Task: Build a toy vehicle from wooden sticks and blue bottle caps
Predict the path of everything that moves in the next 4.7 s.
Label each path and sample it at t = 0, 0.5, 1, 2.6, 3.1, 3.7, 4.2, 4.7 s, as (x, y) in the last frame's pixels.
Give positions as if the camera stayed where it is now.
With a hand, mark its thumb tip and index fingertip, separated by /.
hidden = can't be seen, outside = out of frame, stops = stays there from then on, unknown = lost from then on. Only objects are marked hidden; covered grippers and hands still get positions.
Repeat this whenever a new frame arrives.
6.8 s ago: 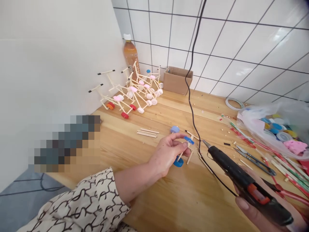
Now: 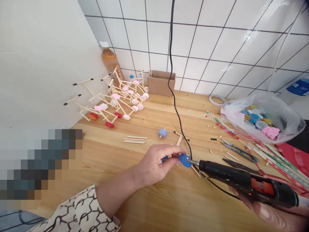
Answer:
black hot glue gun: hidden hidden (231, 186) hidden (214, 188) (244, 135) (207, 94) (187, 106)
stick axle with two blue cap wheels: (176, 159) (176, 157) (172, 154) (175, 156) (174, 156) (173, 150) (177, 152) (180, 155)
left hand: (180, 160)/(186, 154) (181, 159)/(186, 149) (179, 147)/(179, 142) (182, 151)/(181, 147) (182, 150)/(182, 148) (176, 149)/(181, 144) (177, 153)/(184, 149) (178, 157)/(186, 151)

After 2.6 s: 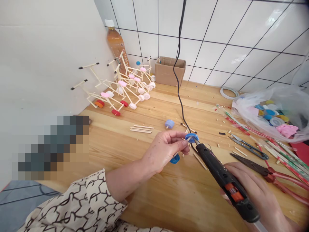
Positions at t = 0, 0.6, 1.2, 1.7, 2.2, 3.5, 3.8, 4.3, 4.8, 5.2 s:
black hot glue gun: hidden (224, 181) (264, 130) (221, 85) (196, 97) stops
stick axle with two blue cap wheels: (183, 148) (183, 147) (181, 141) (186, 144) (190, 146) (191, 154) (190, 153) stops
left hand: (192, 143)/(190, 139) (193, 142)/(191, 140) (185, 141)/(190, 136) (186, 144)/(193, 141) (187, 148)/(196, 143) (192, 154)/(203, 144) (193, 154)/(207, 144) (190, 154)/(203, 143) (187, 154)/(201, 145) (192, 154)/(202, 146)

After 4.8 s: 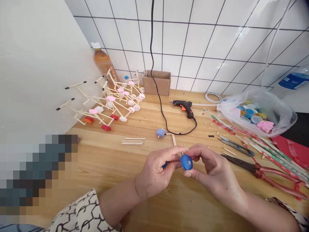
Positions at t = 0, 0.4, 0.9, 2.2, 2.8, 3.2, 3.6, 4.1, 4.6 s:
stick axle with two blue cap wheels: (178, 164) (177, 163) (176, 160) (180, 173) (177, 175) (172, 176) (169, 178) (169, 176) (172, 173)
left hand: (177, 162)/(188, 151) (181, 161)/(189, 152) (182, 161)/(188, 150) (175, 178)/(186, 165) (171, 177)/(181, 175) (169, 178)/(176, 170) (169, 164)/(171, 161) (169, 183)/(166, 175) (168, 175)/(168, 177)
right hand: (183, 171)/(187, 159) (184, 172)/(186, 160) (184, 167)/(184, 155) (195, 173)/(193, 161) (194, 174)/(192, 162) (195, 172)/(192, 162) (195, 171)/(193, 161) (181, 180)/(176, 165) (181, 177)/(175, 167)

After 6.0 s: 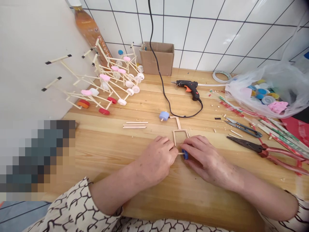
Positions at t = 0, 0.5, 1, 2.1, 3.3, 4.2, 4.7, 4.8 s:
stick axle with two blue cap wheels: (179, 153) (179, 154) (179, 154) (211, 137) (218, 128) stops
left hand: (174, 154)/(173, 158) (174, 155)/(173, 158) (175, 156)/(173, 157) (206, 136)/(204, 139) (215, 128)/(214, 128) stops
right hand: (189, 157)/(178, 150) (188, 159)/(178, 150) (188, 160)/(181, 148) (218, 139)/(210, 132) (224, 131)/(217, 128) (225, 132)/(220, 127) stops

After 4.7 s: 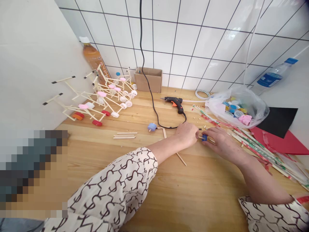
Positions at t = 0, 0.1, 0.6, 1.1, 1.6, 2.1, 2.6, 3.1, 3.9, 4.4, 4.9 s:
stick axle with two blue cap wheels: (199, 137) (199, 137) (200, 137) (200, 137) (200, 137) (200, 137) (201, 137) (202, 137) (207, 140) (207, 141) (216, 144)
left hand: (197, 137)/(197, 138) (197, 137)/(197, 138) (197, 137)/(197, 138) (197, 137)/(198, 139) (197, 138)/(197, 138) (196, 138)/(197, 139) (197, 138)/(199, 139) (200, 139)/(203, 131) (204, 141)/(210, 137) (206, 143)/(212, 138) (217, 146)/(220, 133)
right hand: (203, 140)/(201, 138) (203, 140)/(201, 137) (204, 140)/(202, 138) (204, 140)/(203, 138) (205, 140)/(202, 135) (205, 140)/(202, 135) (206, 139)/(203, 138) (205, 140)/(204, 138) (212, 143)/(208, 141) (210, 145)/(205, 142) (218, 153)/(213, 140)

